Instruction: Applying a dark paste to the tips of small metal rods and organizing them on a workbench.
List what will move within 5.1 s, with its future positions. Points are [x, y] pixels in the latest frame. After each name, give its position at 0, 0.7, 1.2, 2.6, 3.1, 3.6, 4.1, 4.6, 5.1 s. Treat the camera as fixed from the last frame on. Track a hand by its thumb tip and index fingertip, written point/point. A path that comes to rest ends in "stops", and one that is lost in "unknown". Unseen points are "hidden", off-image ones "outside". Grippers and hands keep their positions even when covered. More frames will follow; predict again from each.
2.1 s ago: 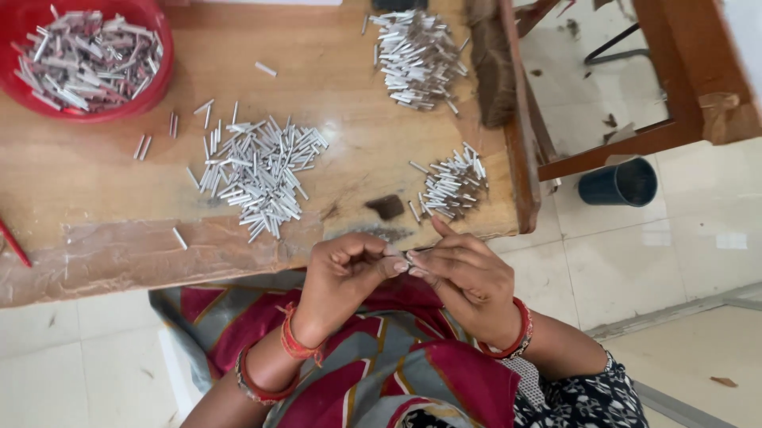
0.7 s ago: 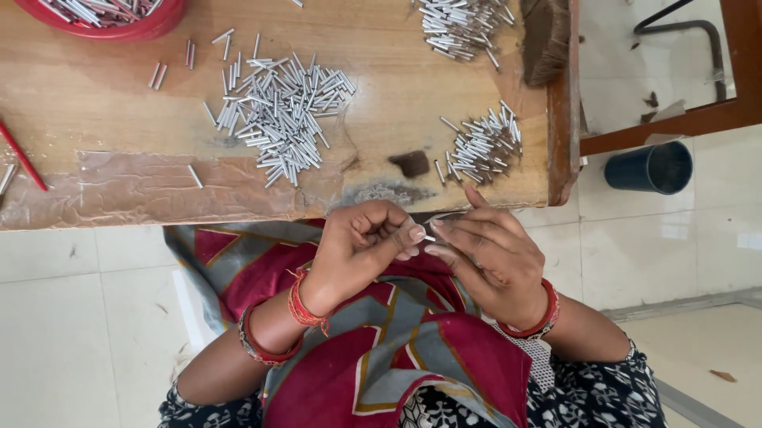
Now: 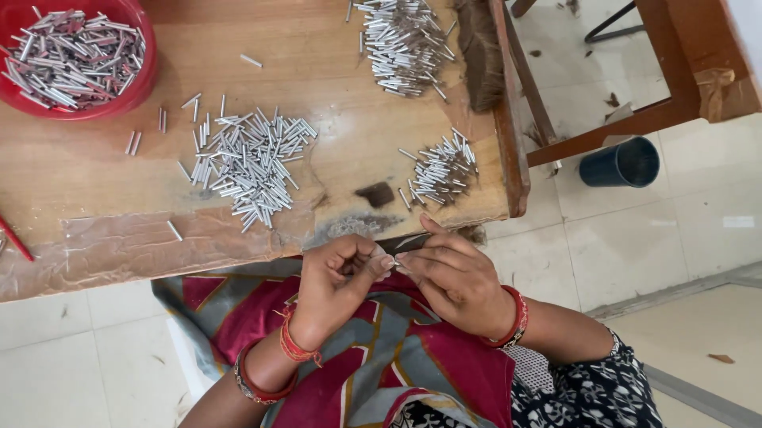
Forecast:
dark brown bristle tuft: [375, 194] [375, 194] [375, 194] [375, 194] [375, 194] [375, 194] [375, 194] [375, 238] [379, 232]
left hand: [383, 258]/[379, 254] [334, 248]/[302, 211] [311, 313]/[303, 285] [174, 333]/[168, 326] [222, 313]/[226, 302] [336, 235]/[335, 185] [368, 218]/[349, 172] [371, 231]/[372, 217] [374, 239]/[376, 219]
right hand: [417, 273]/[405, 260] [443, 212]/[452, 190] [424, 244]/[426, 224] [421, 217]/[430, 201] [386, 227]/[363, 188] [383, 246]/[388, 191] [394, 269]/[396, 215] [419, 259]/[389, 252] [393, 262]/[387, 254]

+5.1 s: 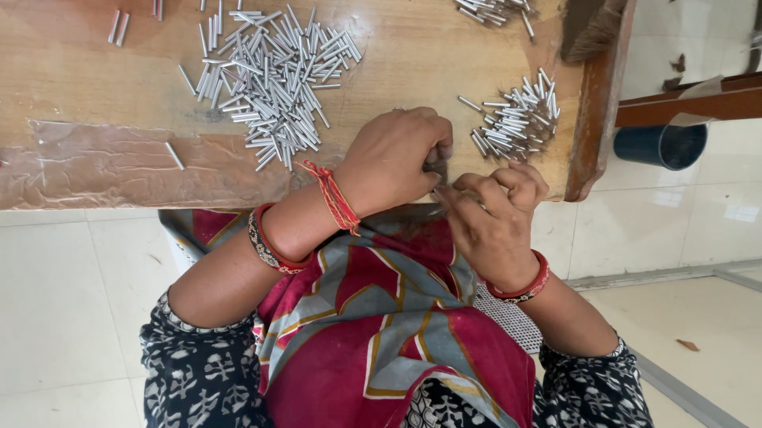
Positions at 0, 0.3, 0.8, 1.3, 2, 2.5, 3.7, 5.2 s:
dark brown bristle tuft: [436, 168] [438, 166] [424, 145] stops
left hand: [429, 174]/[438, 154] [434, 178]/[436, 150] [432, 156]/[430, 132] [415, 215]/[406, 198] [426, 225]/[425, 224] [292, 149]/[290, 144] [426, 222]/[425, 214] [426, 220]/[419, 214]
right hand: [445, 203]/[443, 193] [447, 204]/[445, 193] [447, 206]/[441, 186] [435, 222]/[432, 205] [445, 233]/[437, 217] [458, 225]/[442, 213] [451, 235]/[454, 226] [454, 235]/[445, 216]

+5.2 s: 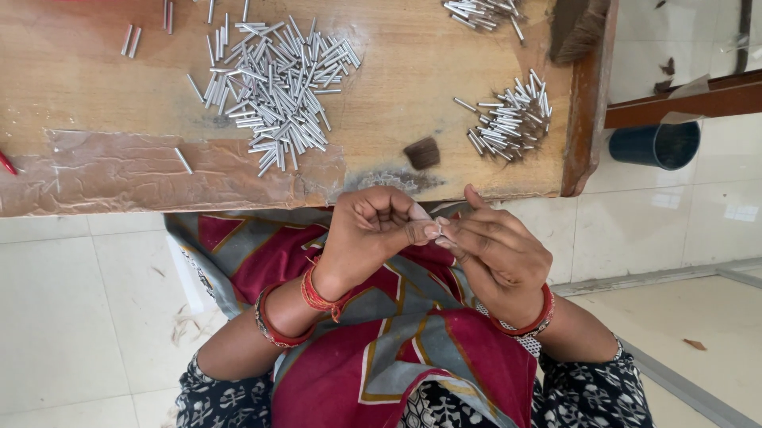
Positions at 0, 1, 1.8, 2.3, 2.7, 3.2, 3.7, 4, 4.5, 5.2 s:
dark brown bristle tuft: [421, 153] [432, 167] [438, 165] [427, 145] stops
left hand: [427, 228]/[421, 222] [422, 158]/[430, 150] [435, 176]/[437, 146] [427, 157]/[416, 142] [410, 196]/[402, 182] [435, 216]/[429, 214] [376, 140]/[377, 136] [331, 85]/[343, 67] [433, 210]/[435, 189] [427, 205]/[420, 192]
right hand: [456, 242]/[446, 223] [474, 201]/[445, 185] [451, 195]/[446, 188] [451, 202]/[438, 185] [439, 207]/[437, 198] [441, 232]/[443, 204] [464, 216]/[459, 203] [472, 214]/[464, 202] [466, 225]/[464, 218] [457, 222]/[450, 207]

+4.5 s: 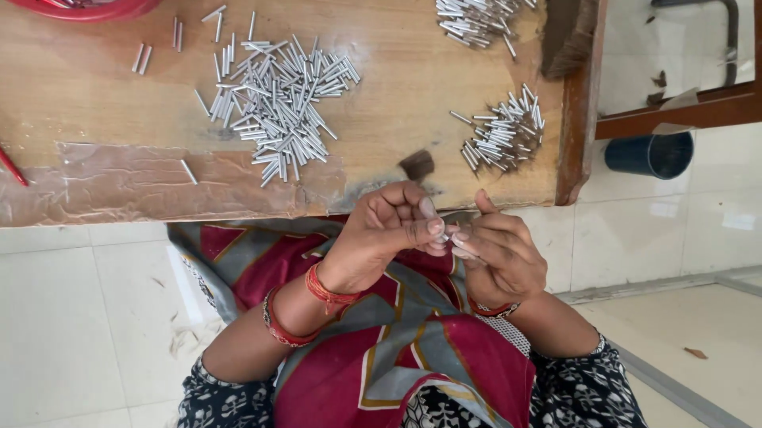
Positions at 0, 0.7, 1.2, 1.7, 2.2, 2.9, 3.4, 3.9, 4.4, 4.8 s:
dark brown bristle tuft: [417, 164] [417, 164] [417, 164] [417, 164] [417, 164] [417, 164] [425, 184] [432, 182] [431, 175] [422, 167]
small silver metal rod: [444, 235] [441, 229] [442, 229] [441, 233] [446, 234] [446, 220] [458, 145] stops
left hand: [430, 224]/[431, 204] [424, 219]/[417, 206] [426, 227]/[420, 213] [426, 227]/[419, 223] [426, 232]/[421, 230] [429, 221]/[421, 215] [421, 181]/[426, 174] [430, 189]/[435, 168] [427, 186]/[430, 164] [420, 180]/[408, 164]
right hand: [462, 238]/[460, 231] [453, 236]/[446, 221] [448, 245]/[453, 217] [455, 241]/[449, 227] [450, 249]/[454, 216] [456, 232]/[450, 216] [468, 213]/[437, 196] [449, 216]/[441, 204] [441, 216]/[439, 209] [443, 215]/[433, 198]

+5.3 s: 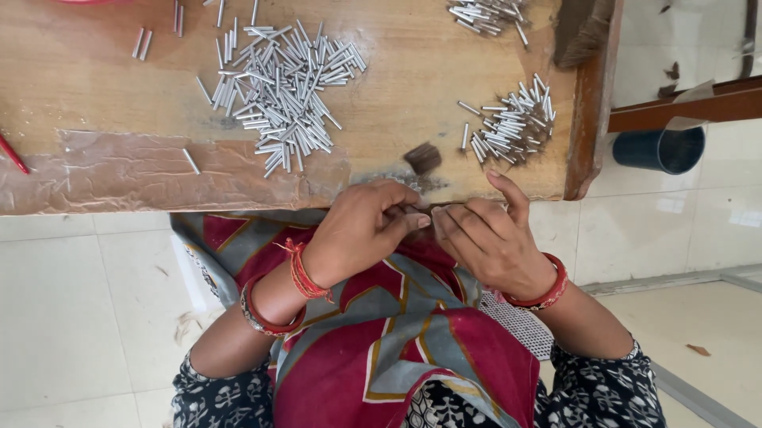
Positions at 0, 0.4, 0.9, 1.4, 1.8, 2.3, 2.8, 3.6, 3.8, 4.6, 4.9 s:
small silver metal rod: hidden hidden hidden [430, 188] [453, 232] [445, 220] [448, 224] [468, 172] [469, 171] [476, 167] [476, 167]
left hand: [422, 221]/[416, 203] [434, 219]/[428, 222] [364, 140]/[365, 136] [424, 195]/[437, 179] [437, 220]/[434, 214] [430, 211]/[426, 200] [430, 221]/[424, 210] [426, 167]/[420, 153] [423, 163]/[428, 153] [429, 180]/[433, 160] [432, 173]/[435, 154]
right hand: [442, 220]/[439, 212] [442, 237]/[443, 210] [464, 220]/[458, 209] [462, 222]/[455, 215] [464, 236]/[465, 225] [455, 226]/[452, 212] [447, 233]/[450, 201] [475, 187]/[474, 168] [474, 206]/[445, 190] [450, 202]/[444, 196] [454, 203]/[445, 196]

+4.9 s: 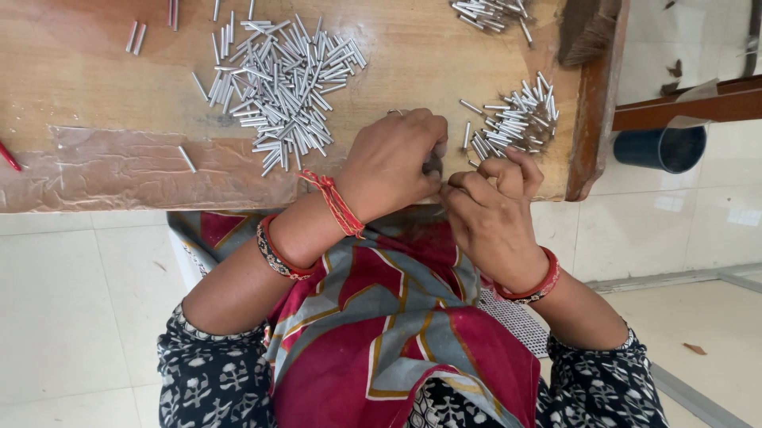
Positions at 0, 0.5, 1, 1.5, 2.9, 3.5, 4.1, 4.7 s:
dark brown bristle tuft: [433, 162] [420, 150] [414, 150] [414, 150] [414, 150] [414, 150] [414, 150] [420, 160]
small silver metal rod: hidden hidden hidden hidden [448, 227] [442, 210] [444, 216] hidden
left hand: [430, 168]/[432, 149] [408, 160]/[397, 145] [416, 217]/[411, 206] [429, 222]/[430, 223] [432, 215]/[432, 206] [427, 203]/[421, 191] [428, 215]/[422, 201] [415, 154]/[420, 143]
right hand: [452, 199]/[443, 192] [447, 205]/[433, 186] [436, 218]/[431, 206] [447, 229]/[439, 211] [459, 232]/[461, 221] [453, 216]/[449, 203] [456, 229]/[451, 211] [471, 202]/[439, 186]

